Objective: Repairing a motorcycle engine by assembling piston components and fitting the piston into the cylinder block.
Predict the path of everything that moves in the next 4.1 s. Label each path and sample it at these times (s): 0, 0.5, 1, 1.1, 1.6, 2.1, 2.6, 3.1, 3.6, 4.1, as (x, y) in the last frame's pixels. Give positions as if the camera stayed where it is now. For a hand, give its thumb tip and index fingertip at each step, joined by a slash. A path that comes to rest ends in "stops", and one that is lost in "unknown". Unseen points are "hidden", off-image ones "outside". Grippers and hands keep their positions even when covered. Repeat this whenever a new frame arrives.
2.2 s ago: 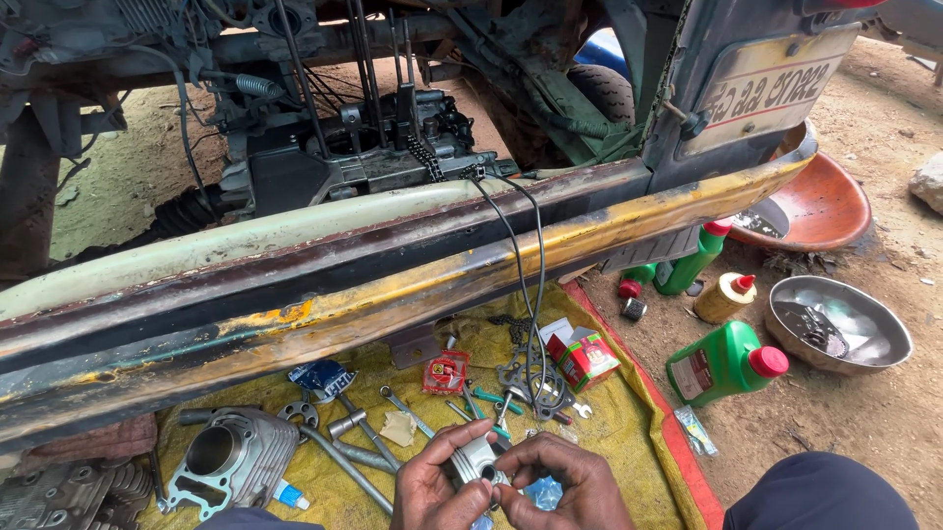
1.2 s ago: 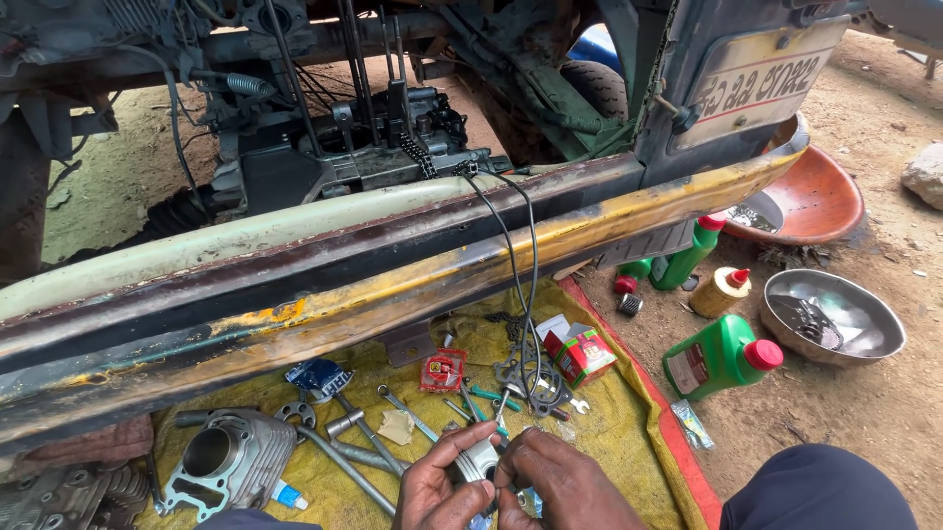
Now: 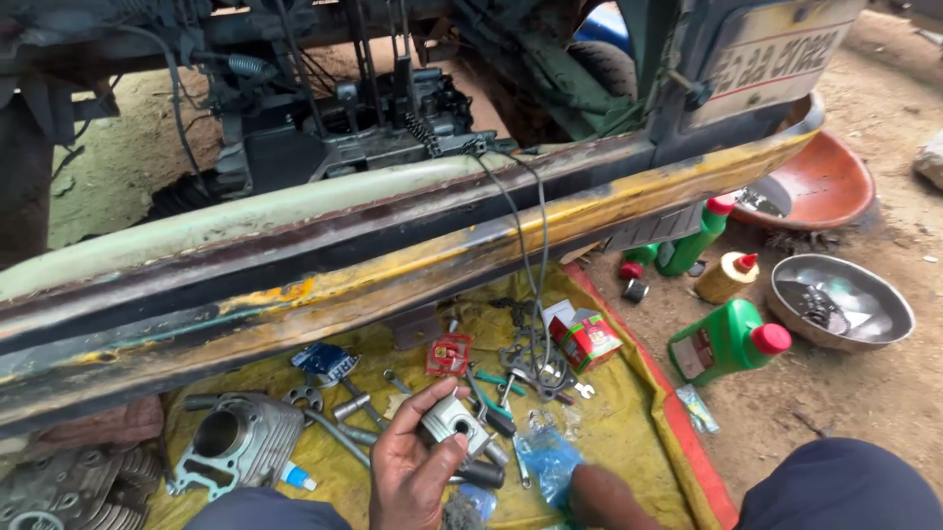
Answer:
silver piston: (455, 427) (468, 433) (473, 435) (478, 434) (485, 433) (487, 438) (486, 435) (488, 433) (489, 436) (493, 442)
small green-handled screwdriver: hidden hidden hidden hidden (536, 474) (561, 453) hidden hidden hidden hidden
left hand: (457, 438)/(449, 381) (474, 449)/(467, 387) (481, 444)/(481, 391) (485, 446)/(484, 392) (493, 449)/(487, 394) (492, 451)/(488, 394) (493, 449)/(487, 392) (494, 449)/(488, 394) (497, 453)/(489, 396) (502, 465)/(495, 399)

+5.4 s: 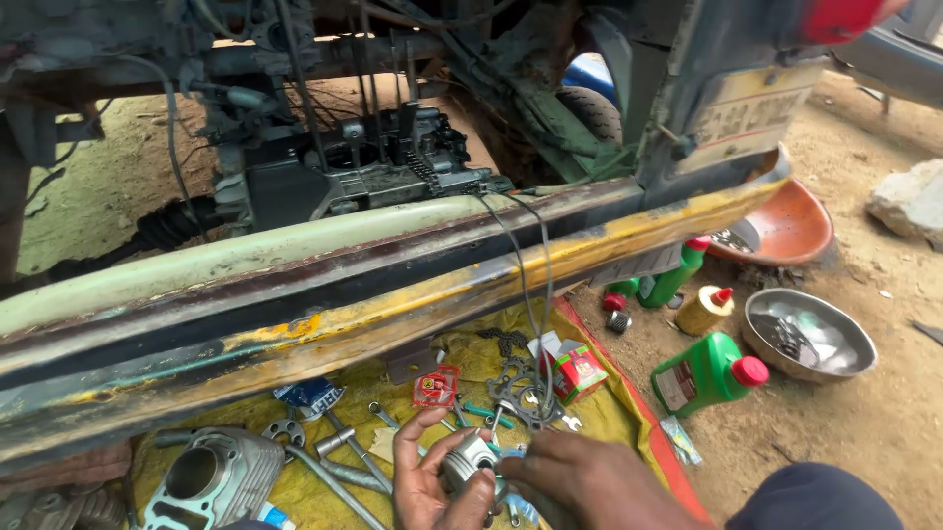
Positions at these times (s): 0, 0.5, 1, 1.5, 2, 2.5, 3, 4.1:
silver piston: (471, 465) (480, 469) (476, 470) (473, 471) (481, 476) (491, 481) (489, 485) (494, 505)
left hand: (484, 474)/(443, 405) (486, 471)/(439, 413) (486, 468)/(441, 418) (495, 476)/(456, 427) (524, 483)/(468, 425) (504, 495)/(471, 442) (498, 492)/(497, 448) outside/(517, 461)
right hand: (538, 499)/(508, 469) (536, 499)/(515, 469) (545, 499)/(517, 465) (550, 495)/(527, 468) (536, 473)/(534, 465) (565, 489)/(550, 482) (539, 508)/(523, 491) outside

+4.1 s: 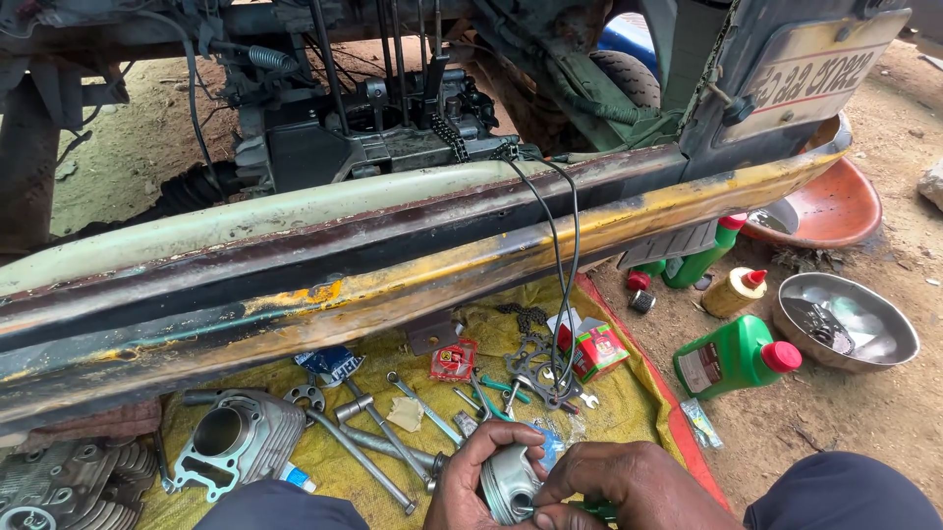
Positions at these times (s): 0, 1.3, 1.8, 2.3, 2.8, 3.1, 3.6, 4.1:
silver piston: (511, 484) (507, 486) (508, 469) (501, 466) (510, 476) (508, 471) (516, 474) (497, 461)
small green-handled screwdriver: (589, 508) hidden (611, 480) (585, 484) hidden hidden hidden (600, 474)
left hand: (548, 513)/(536, 442) (540, 514)/(536, 454) (552, 489)/(534, 428) (541, 481)/(515, 425) (539, 493)/(520, 442) (539, 484)/(518, 432) (540, 488)/(523, 437) (526, 471)/(503, 413)
right hand: (547, 528)/(551, 513) (562, 516)/(541, 485) (579, 494)/(584, 479) (552, 497)/(550, 474) (572, 510)/(550, 489) (565, 507)/(549, 482) (559, 509)/(546, 484) (561, 478)/(560, 463)

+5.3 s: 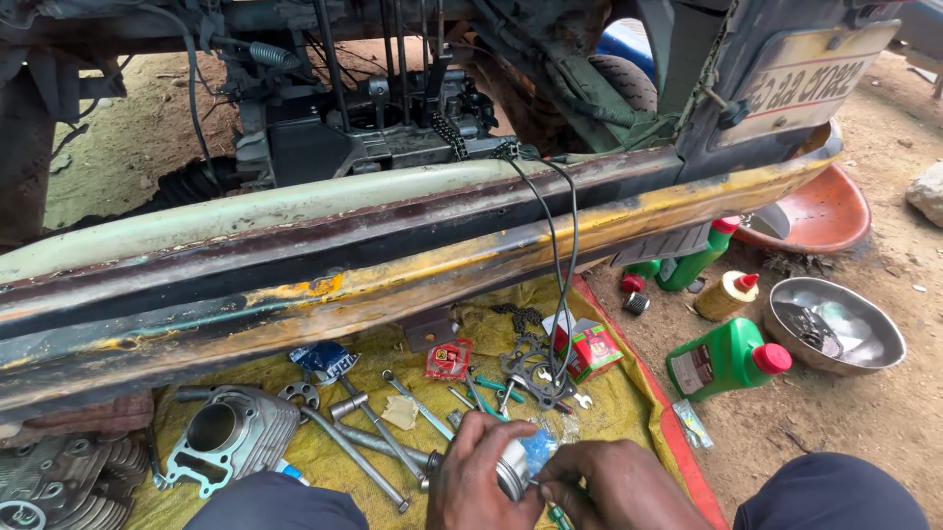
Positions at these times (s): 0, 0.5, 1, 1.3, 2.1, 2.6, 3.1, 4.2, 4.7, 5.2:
silver piston: (511, 470) (491, 465) (487, 471) (492, 476) (500, 489) (496, 488) (496, 482) (525, 459) (541, 410) (544, 424)
small green-handled screwdriver: hidden (594, 446) (569, 467) (559, 463) (551, 464) (554, 465) hidden (608, 474) (617, 418) (621, 434)
steel piston pin: hidden hidden hidden hidden hidden hidden hidden (482, 448) (510, 419) (509, 438)
left hand: (535, 488)/(529, 433) (455, 402)/(505, 410) (455, 401)/(501, 416) (465, 407)/(506, 431) (485, 417)/(520, 431) (473, 414)/(516, 452) (483, 409)/(510, 448) (504, 450)/(504, 426) (516, 436)/(506, 410) (507, 455)/(502, 437)
right hand: (554, 493)/(545, 475) (564, 453)/(554, 440) (532, 476)/(524, 464) (528, 473)/(522, 461) (521, 476)/(524, 470) (517, 469)/(542, 469) (552, 486)/(548, 493) (562, 479)/(597, 460) (577, 427)/(606, 402) (568, 446)/(603, 412)

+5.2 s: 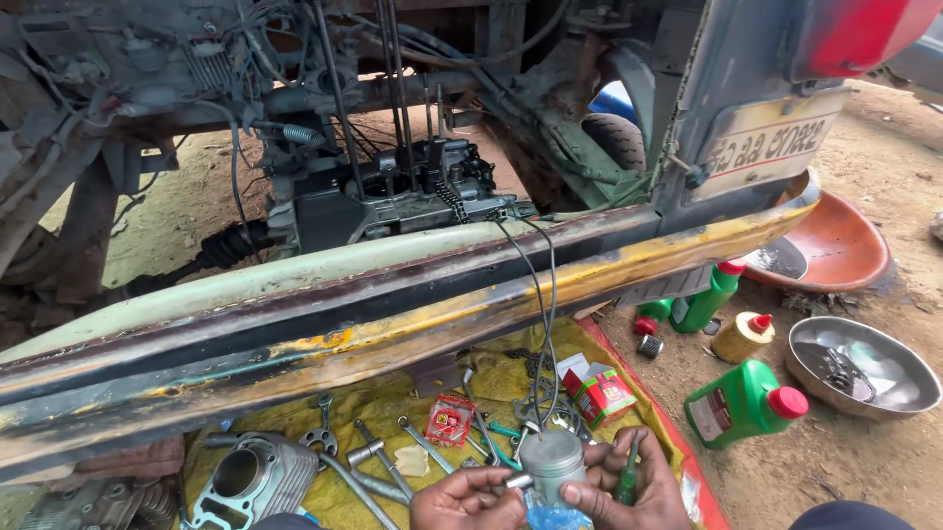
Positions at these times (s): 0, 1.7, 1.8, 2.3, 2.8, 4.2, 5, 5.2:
silver piston: (553, 467) (361, 330) (356, 269) (340, 152) (320, 131) (321, 137) (349, 168) (358, 171)
steel piston pin: (519, 481) (302, 375) (292, 298) (281, 149) (274, 134) (272, 140) (324, 192) (329, 193)
left hand: (517, 499)/(513, 480) (333, 388)/(309, 339) (320, 314)/(300, 263) (285, 161)/(295, 132) (274, 140)/(313, 115) (271, 144)/(299, 123) (305, 196)/(314, 179) (320, 202)/(323, 185)

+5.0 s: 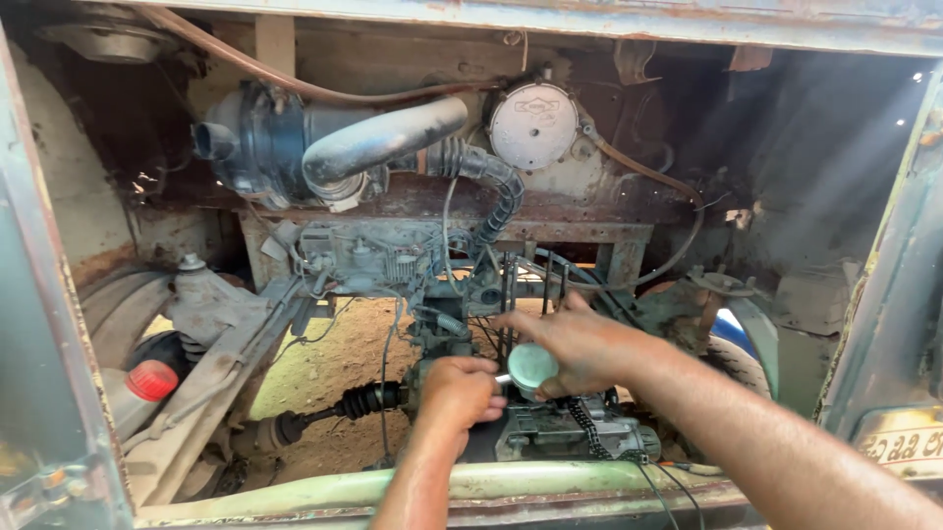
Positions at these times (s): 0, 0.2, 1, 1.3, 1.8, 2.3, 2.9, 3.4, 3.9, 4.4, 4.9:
silver piston: (532, 368) (536, 370) (537, 377) (536, 380) (538, 380) (536, 381) (534, 375) (536, 381) (524, 390) (529, 392) (533, 395)
left hand: (490, 381)/(495, 365) (497, 385)/(498, 369) (498, 381)/(497, 382) (499, 388)/(499, 388) (494, 394)/(503, 387) (497, 386)/(501, 390) (496, 355)/(509, 357) (492, 358)/(511, 361) (460, 338)/(514, 364) (460, 333)/(508, 359) (464, 331)/(510, 357)
right hand: (543, 402)/(493, 320) (544, 405)/(501, 325) (548, 410)/(510, 338) (549, 411)/(514, 344) (551, 411)/(520, 346) (549, 410)/(519, 346) (550, 403)/(520, 342) (552, 408)/(489, 359) (538, 407)/(477, 379) (541, 402)/(495, 385) (551, 400)/(497, 381)

